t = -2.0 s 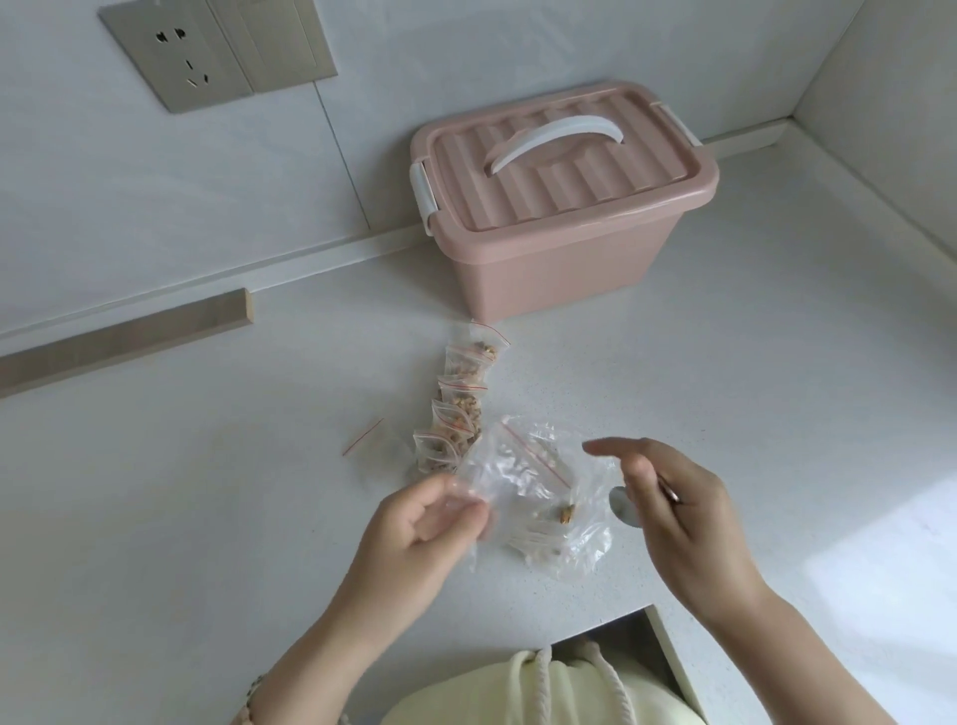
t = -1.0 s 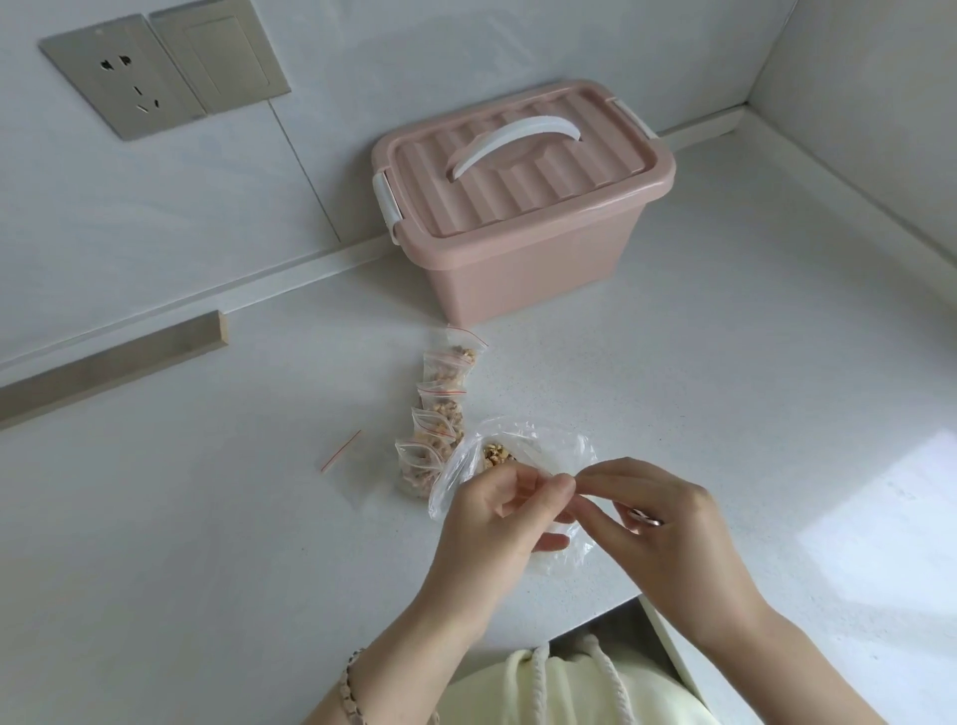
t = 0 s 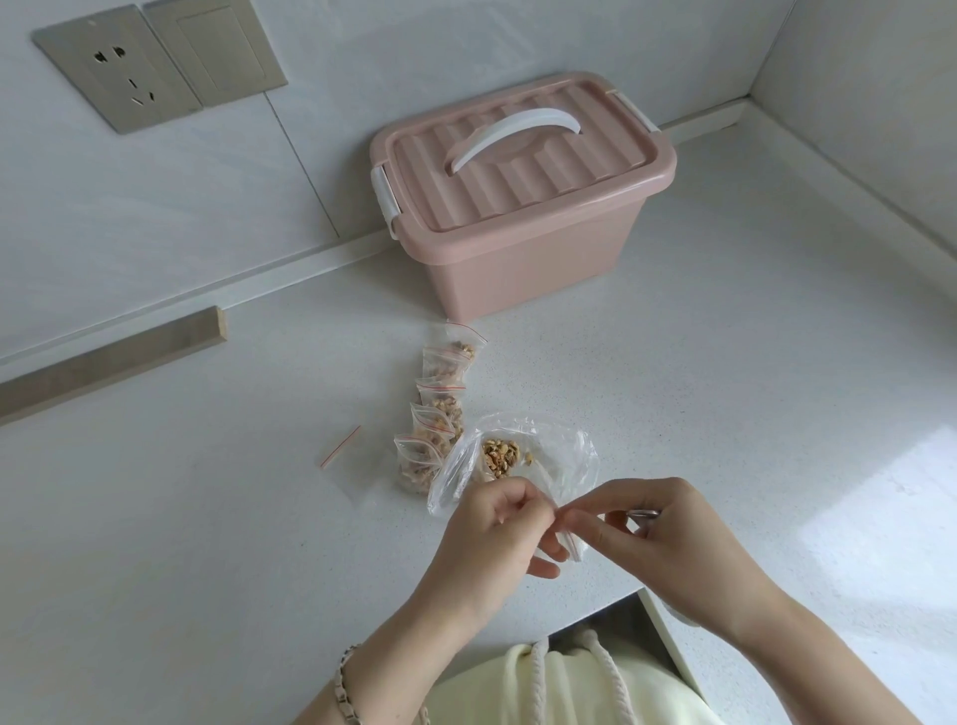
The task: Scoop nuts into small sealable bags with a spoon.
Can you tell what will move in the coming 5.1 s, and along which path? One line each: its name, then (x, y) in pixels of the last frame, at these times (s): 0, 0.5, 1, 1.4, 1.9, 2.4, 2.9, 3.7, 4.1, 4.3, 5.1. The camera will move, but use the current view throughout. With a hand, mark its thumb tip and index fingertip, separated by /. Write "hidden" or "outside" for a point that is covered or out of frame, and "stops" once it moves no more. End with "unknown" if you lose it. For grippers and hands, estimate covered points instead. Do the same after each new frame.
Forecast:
metal spoon: (646, 519) (668, 583) (654, 500) (643, 511) (627, 497) (622, 464) (564, 461) (584, 488) (604, 487) (612, 482) (620, 470)
small clear zip bag: (556, 511) (564, 520) (561, 485) (557, 505) (541, 508) (459, 511) (472, 511) (506, 491) (487, 490) (494, 503) (493, 510)
large clear plastic bag of nuts: (517, 471) (517, 471) (517, 471) (517, 471) (517, 471) (517, 471) (517, 471) (552, 486) (555, 495) stops
left hand: (551, 507)/(566, 533) (572, 515)/(569, 554) (542, 504)/(514, 527) (601, 530)/(549, 423) (592, 514)/(542, 454) (499, 519)/(467, 488) (506, 519)/(487, 492) (537, 512)/(527, 488) (515, 509)/(497, 465) (528, 521)/(503, 468) (520, 526)/(502, 482)
right hand: (560, 516)/(553, 535) (561, 521)/(564, 537) (593, 492)/(584, 499) (573, 504)/(574, 519) (567, 494)/(561, 507) (685, 432)/(650, 464) (606, 467)/(582, 470) (645, 482)/(609, 495) (683, 477)/(640, 494) (705, 452)/(661, 481) (674, 451)/(648, 473)

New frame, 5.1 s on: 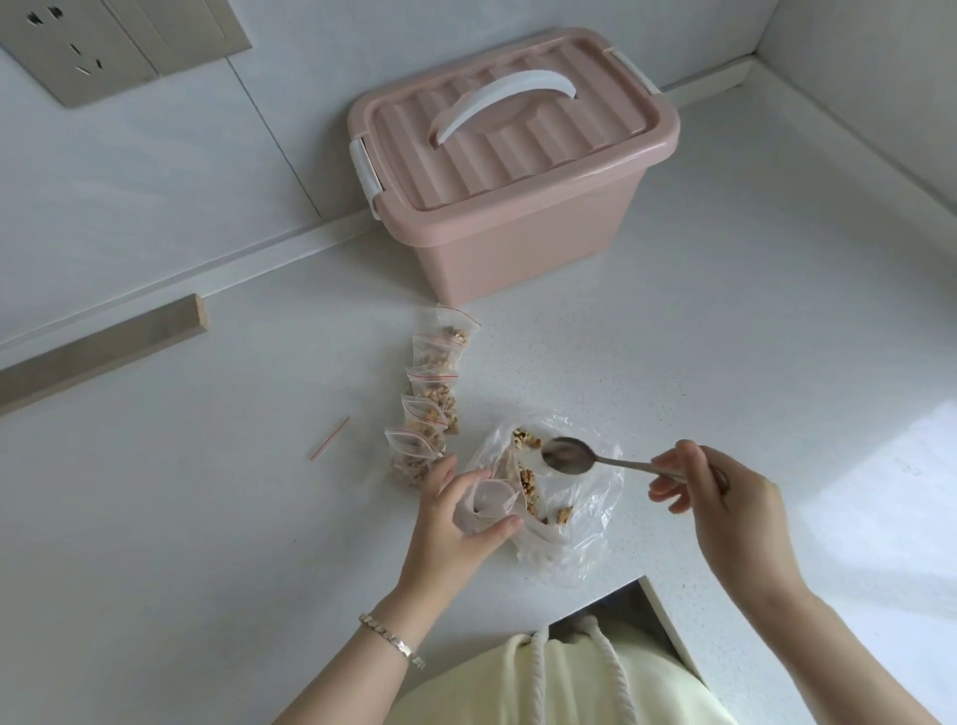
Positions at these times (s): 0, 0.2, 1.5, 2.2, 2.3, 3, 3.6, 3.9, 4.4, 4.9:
metal spoon: (621, 463) (600, 492) (618, 474) (588, 479) (581, 477) (558, 493) (541, 502) (618, 467) (625, 500) (608, 503)
small clear zip bag: (489, 504) (494, 505) (491, 505) (508, 509) (508, 510) (505, 512) (494, 516) (479, 514) (488, 528) (487, 523)
left hand: (517, 519)/(498, 474) (521, 518)/(506, 475) (525, 518)/(492, 465) (540, 524)/(504, 462) (540, 521)/(504, 460) (540, 525)/(506, 461) (530, 520)/(504, 461) (519, 526)/(491, 467) (524, 539)/(506, 518) (520, 540)/(500, 520)
right hand: (678, 443)/(651, 468) (661, 470)/(633, 495) (716, 447)/(670, 474) (652, 425)/(622, 464) (635, 422)/(609, 462) (589, 456)/(583, 497) (592, 450)/(566, 491) (698, 436)/(655, 463) (651, 473)/(657, 516) (677, 476)/(646, 503)

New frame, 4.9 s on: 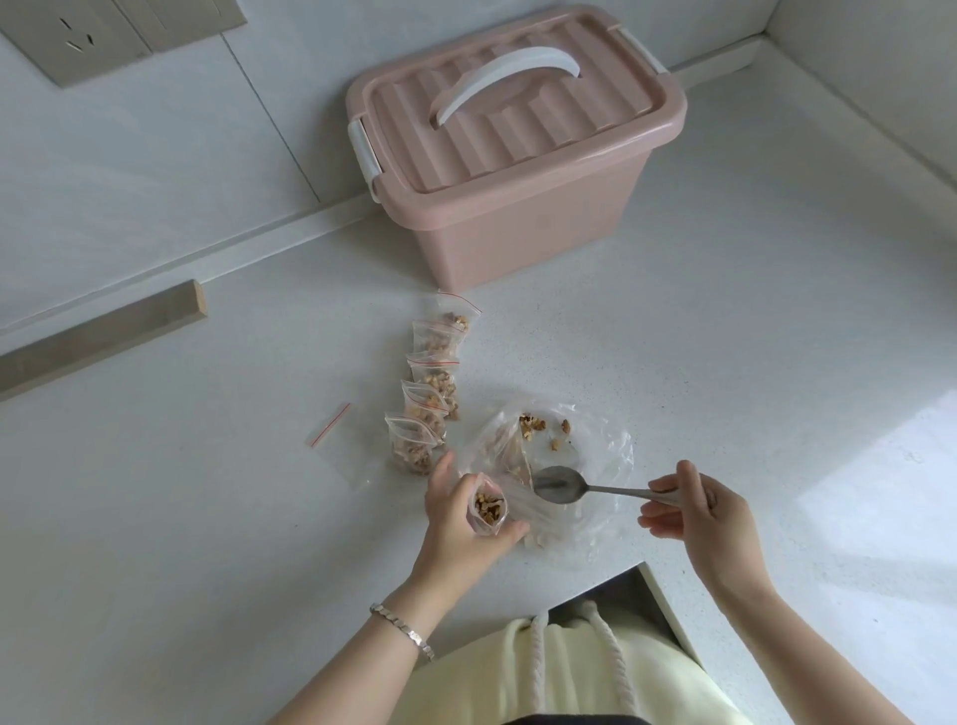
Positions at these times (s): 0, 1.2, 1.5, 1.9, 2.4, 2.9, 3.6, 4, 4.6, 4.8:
metal spoon: (609, 489) (623, 477) (591, 476) (533, 496) (649, 447) (622, 457) (582, 454) (605, 458) (578, 471) (552, 478)
small clear zip bag: (487, 508) (476, 500) (489, 504) (500, 505) (499, 502) (501, 494) (504, 484) (492, 483) (508, 497) (508, 498)
left hand: (521, 525)/(500, 505) (512, 508)/(488, 483) (523, 514)/(502, 475) (534, 515)/(507, 480) (531, 516)/(512, 477) (530, 508)/(516, 477) (533, 502)/(517, 473) (524, 499)/(506, 469) (535, 504)/(515, 463) (536, 510)/(515, 462)
right hand: (679, 463)/(647, 489) (720, 454)/(674, 482) (679, 416)/(640, 463) (558, 462)/(575, 512) (712, 434)/(680, 456) (695, 450)/(658, 471) (630, 443)/(599, 461) (681, 453)/(643, 469) (635, 412)/(610, 460) (574, 435)/(581, 485)

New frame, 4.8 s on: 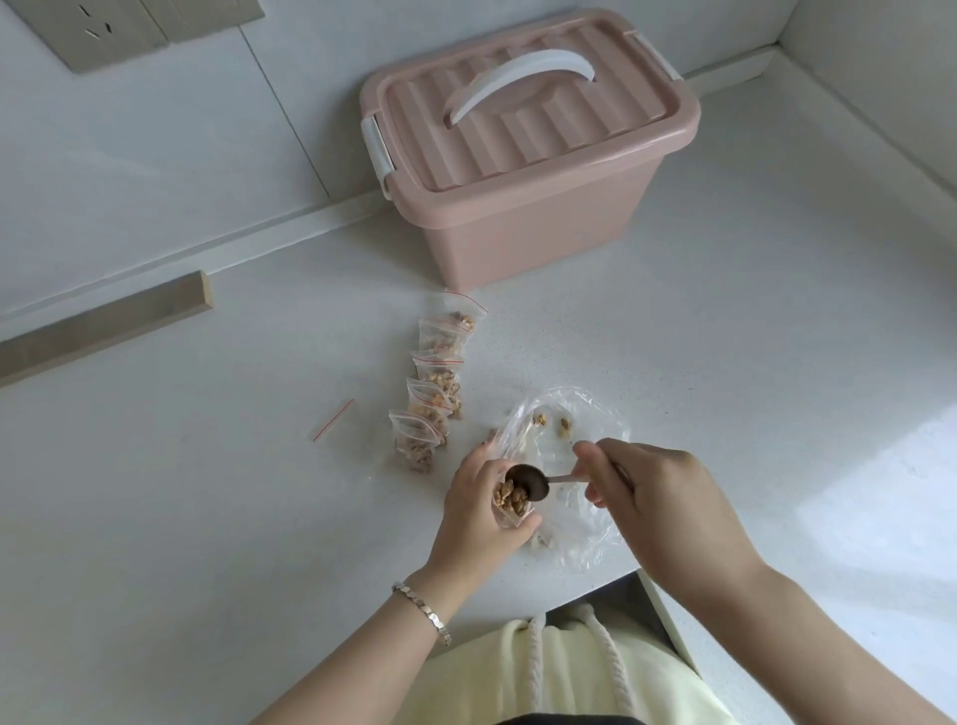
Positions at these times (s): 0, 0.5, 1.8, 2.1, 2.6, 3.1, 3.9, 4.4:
metal spoon: (558, 480) (533, 503) (598, 447) (585, 439) (579, 436) (575, 458) (556, 483) (596, 469)
small clear zip bag: (510, 499) (506, 508) (501, 481) (500, 479) (496, 469) (497, 468) (497, 484) (372, 469)
large clear plastic bag of nuts: (562, 468) (562, 468) (562, 468) (552, 445) stops
left hand: (537, 511)/(518, 463) (541, 524)/(518, 487) (530, 498)/(505, 476) (530, 497)/(503, 472) (529, 489)/(502, 465) (526, 488)/(501, 463) (528, 490)/(504, 463) (429, 453)/(398, 463)
right hand: (582, 438)/(585, 487) (556, 465)/(554, 501) (672, 439)/(631, 459) (653, 433)/(614, 451) (646, 419)/(610, 444) (644, 441)/(608, 464) (610, 485)/(588, 506) (661, 452)/(634, 490)

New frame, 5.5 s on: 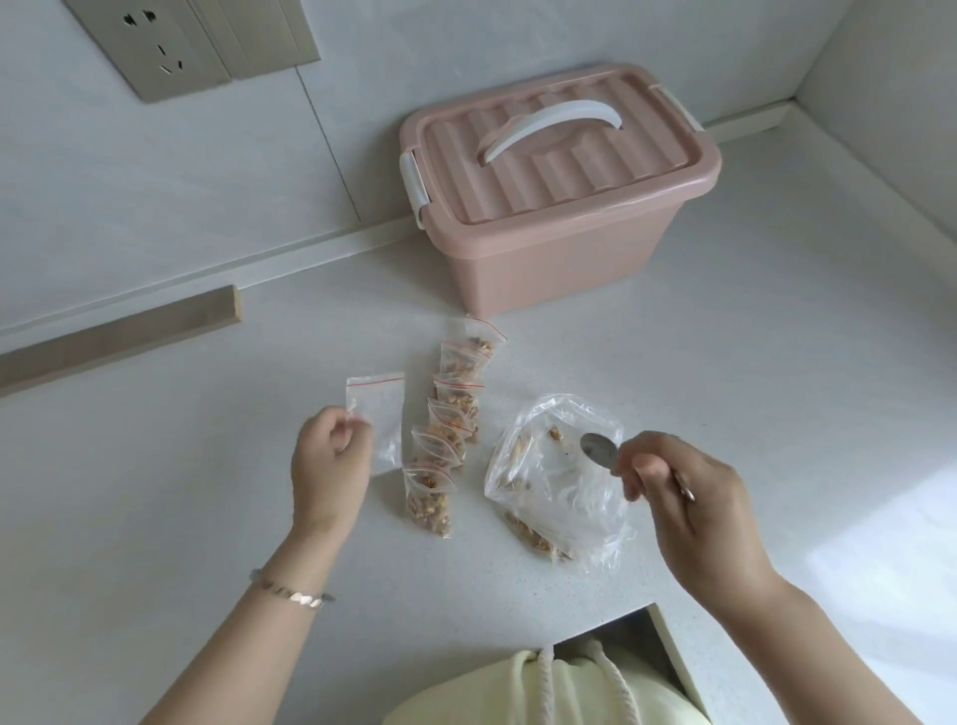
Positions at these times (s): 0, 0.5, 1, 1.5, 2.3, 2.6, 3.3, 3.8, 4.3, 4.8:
metal spoon: (619, 460) (676, 482) (680, 564) (691, 526) (671, 526) (659, 527) (681, 503) (701, 578) (634, 514) (629, 523)
small clear zip bag: (375, 422) (560, 472) (575, 472) (586, 487) (581, 499) (576, 499) (589, 505) stops
left hand: (364, 420)/(367, 438) (541, 459)/(553, 474) (619, 481)/(605, 482) (608, 485)/(599, 486) (596, 499)/(599, 499) (595, 503)/(601, 496) (561, 504)/(558, 499) (643, 528)/(591, 443) (605, 519)/(585, 455) (612, 507)/(578, 470)
right hand: (638, 439)/(603, 468) (587, 469)/(585, 472) (590, 481)/(579, 478) (604, 517)/(581, 503) (593, 519)/(579, 508) (581, 523)/(575, 505) (614, 494)/(615, 496) (606, 493)/(617, 496) (576, 498)/(555, 474) (569, 506)/(547, 478)

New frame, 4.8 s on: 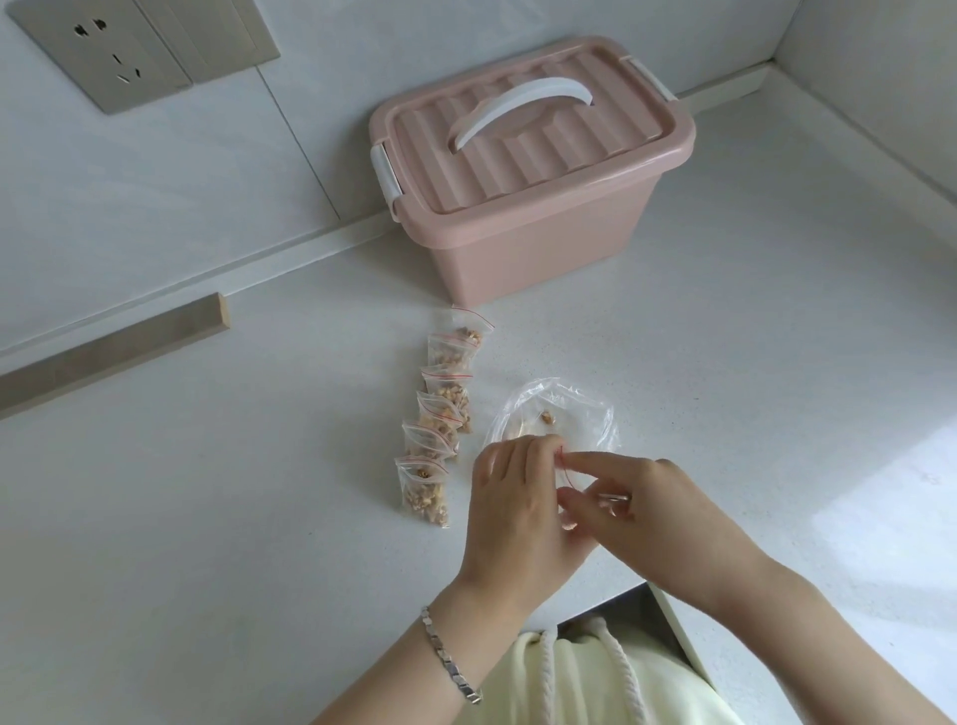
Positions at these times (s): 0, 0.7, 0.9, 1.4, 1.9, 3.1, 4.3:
metal spoon: (613, 501) (626, 475) (592, 492) (583, 494) (584, 488) (624, 481) (571, 479)
small clear zip bag: (568, 486) (531, 484) (528, 483) (494, 509) (498, 500) (521, 511) (510, 477)
large clear plastic bag of nuts: (553, 437) (553, 437) (553, 437) (563, 480) (554, 471) (558, 464) (558, 464)
left hand: (598, 487)/(563, 452) (568, 476)/(545, 473) (564, 480)/(546, 477) (521, 502)/(504, 499) (526, 486)/(518, 487) (545, 521)/(517, 486) (542, 481)/(524, 471)
right hand: (553, 489)/(530, 462) (664, 451)/(639, 478) (621, 478)/(596, 496) (645, 481)/(612, 495) (626, 496)/(598, 500) (696, 436)/(656, 471) (607, 479)/(581, 482)

